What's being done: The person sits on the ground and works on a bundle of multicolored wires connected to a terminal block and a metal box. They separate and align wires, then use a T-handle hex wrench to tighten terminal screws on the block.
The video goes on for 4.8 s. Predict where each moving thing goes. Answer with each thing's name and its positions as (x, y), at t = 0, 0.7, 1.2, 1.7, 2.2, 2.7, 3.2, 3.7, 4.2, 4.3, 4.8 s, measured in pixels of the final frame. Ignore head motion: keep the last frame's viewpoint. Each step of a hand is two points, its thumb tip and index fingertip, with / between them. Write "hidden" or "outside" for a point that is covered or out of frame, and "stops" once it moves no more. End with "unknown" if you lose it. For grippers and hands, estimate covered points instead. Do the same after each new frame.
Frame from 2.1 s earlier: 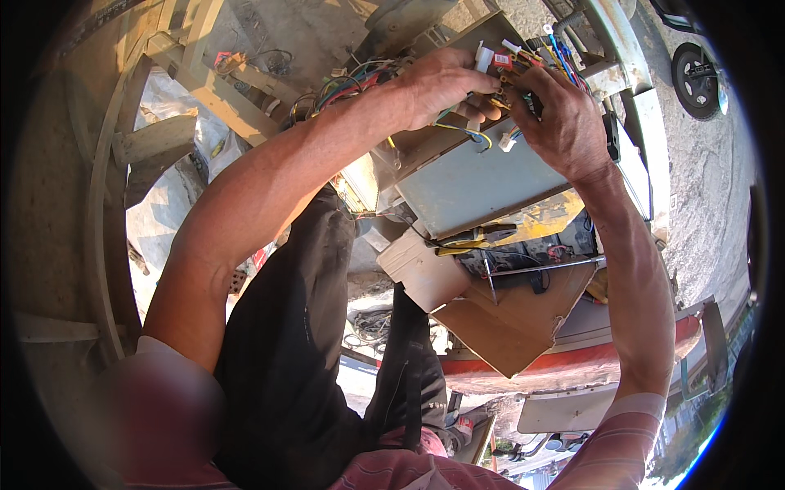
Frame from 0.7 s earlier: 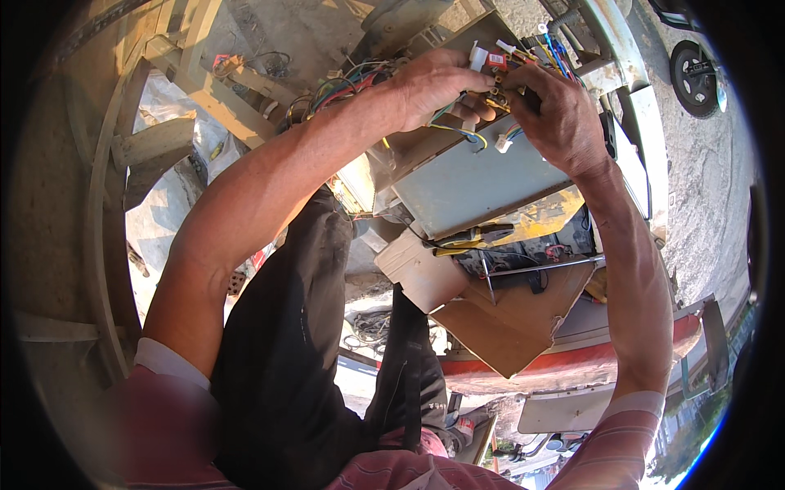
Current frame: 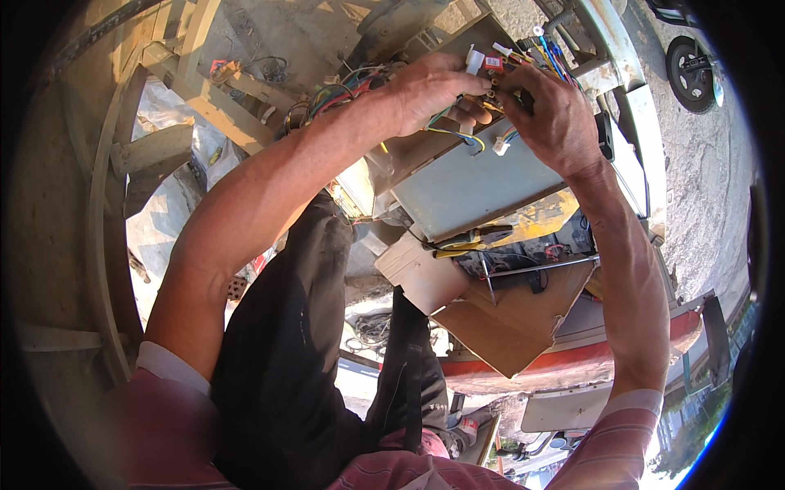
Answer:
yellow terminal block: (493, 96) (505, 92) (505, 90) (504, 91) (505, 91) (507, 81) stops
multicolored wire bundle with plugs: (537, 60) (537, 60) (554, 100) (533, 101) (532, 101) (544, 113) (532, 115) (534, 115) (542, 105) stops
right hand: (505, 95)/(508, 84) (559, 44)/(561, 38) (557, 49)/(556, 41) (529, 82)/(538, 73) (535, 87)/(534, 79) (547, 135)/(538, 119) (522, 111)/(532, 102) (519, 119)/(530, 109) (518, 125)/(526, 113) (521, 114)/(529, 101) (544, 57)/(543, 50)

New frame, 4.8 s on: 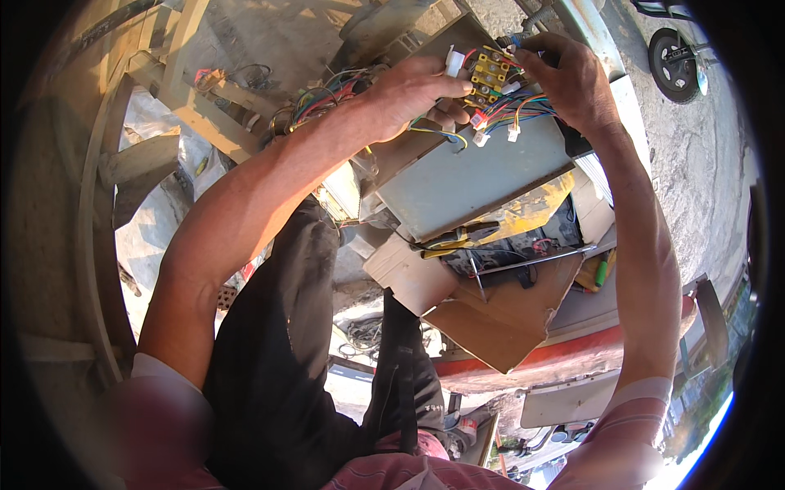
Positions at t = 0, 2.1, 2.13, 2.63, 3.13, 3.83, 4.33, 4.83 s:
multicolored wire bundle with plugs: (525, 105) (513, 112) (514, 113) (517, 117) (511, 117) stops
white plug on wire harness: (455, 62) (456, 61) (455, 61) (455, 61) (389, 52) (354, 57) (362, 69) (394, 75)
left hand: (469, 83)/(471, 87) (466, 91)/(471, 91) (465, 91)/(471, 91) (461, 92)/(470, 86) (405, 77)/(415, 76) (379, 45)/(391, 60) (400, 75)/(402, 74) (439, 136)/(447, 122)
right hand: (523, 53)/(523, 47) (504, 84)/(518, 88) (503, 81)/(519, 90) (500, 76)/(509, 83) (503, 82)/(510, 84) (503, 83)/(506, 79) stops

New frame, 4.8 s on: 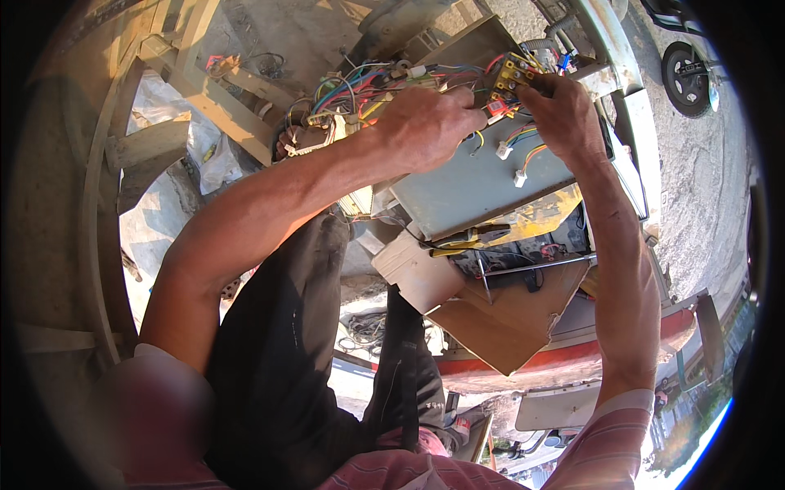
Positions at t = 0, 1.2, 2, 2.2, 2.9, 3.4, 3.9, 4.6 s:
multicolored wire bundle with plugs: (527, 125) (526, 126) (526, 128) (527, 127) (525, 128) (524, 128) (522, 132) (542, 118)
left hand: (457, 136)/(466, 123) (474, 75)/(474, 70) (491, 80)/(488, 77) (486, 79)/(482, 76) (487, 75)/(483, 72) (494, 83)/(492, 83) (494, 92)/(490, 96) (494, 88)/(490, 91)
right hand: (522, 86)/(525, 83) (522, 88)/(523, 84) (521, 89)/(521, 89) (520, 90)/(521, 88) (518, 92)/(522, 87) (519, 95)/(524, 90) (515, 101)/(520, 96) (560, 109)/(547, 97)

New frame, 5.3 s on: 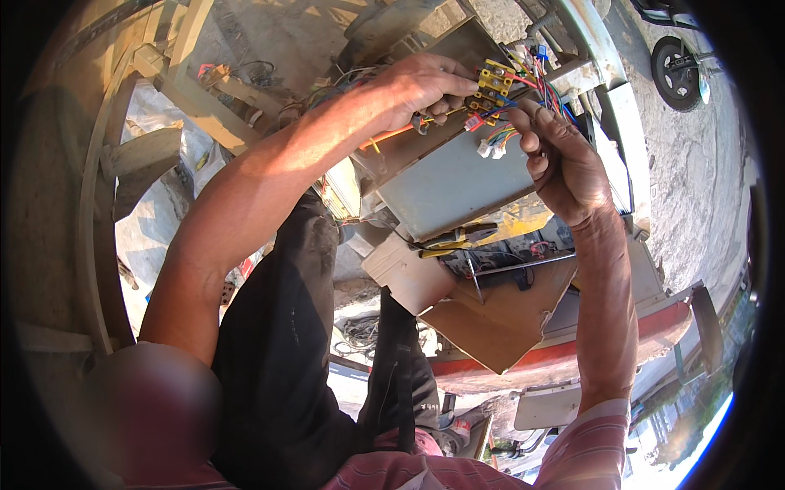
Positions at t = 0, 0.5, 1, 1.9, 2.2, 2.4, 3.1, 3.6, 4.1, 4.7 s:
multicolored wire bundle with plugs: (530, 105) (515, 118) (496, 131) (496, 131) (496, 131) (496, 131) (496, 131) (496, 131) (496, 131) (529, 105)
right hand: (547, 116)/(522, 103) (509, 104)/(505, 93) (494, 102)/(489, 85) (491, 97)/(500, 86) (490, 98)/(494, 84) (493, 97)/(501, 86) (491, 101)/(492, 87) (493, 100)/(493, 86) (569, 64)/(568, 51) (526, 128)/(523, 116)

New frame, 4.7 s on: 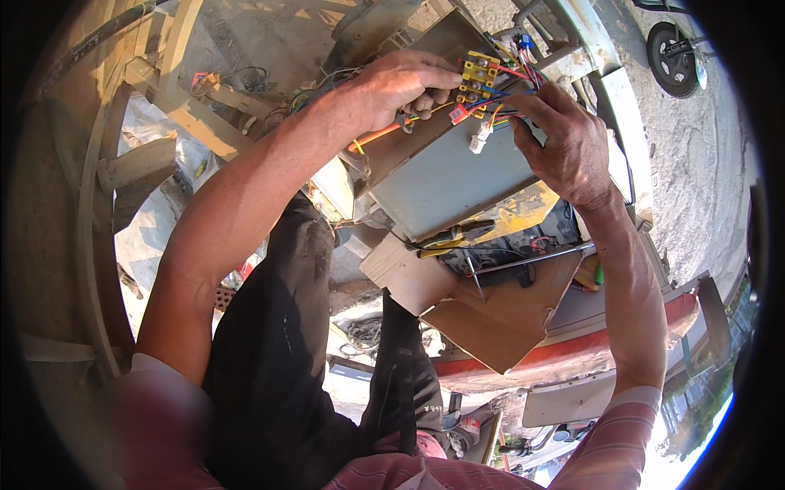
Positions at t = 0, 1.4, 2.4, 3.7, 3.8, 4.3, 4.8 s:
multicolored wire bundle with plugs: (518, 96) (538, 91) (523, 79) (491, 76) (493, 77) (489, 73) (492, 81)
ribbed silver controller box: (616, 159) (591, 154) (583, 159) (605, 156) (604, 155) (606, 152) (609, 151)
left hand: (459, 80)/(455, 90) (456, 83)/(453, 91) (456, 78)/(454, 87) (454, 76)/(458, 75) (454, 72)/(460, 73) (461, 71)/(458, 83) (466, 78)/(458, 93)
right hand: (517, 120)/(513, 107) (554, 53)/(550, 66) (514, 66)/(521, 67) (481, 74)/(511, 82) (482, 71)/(513, 78) (484, 72)/(514, 76) (490, 72)/(507, 69)

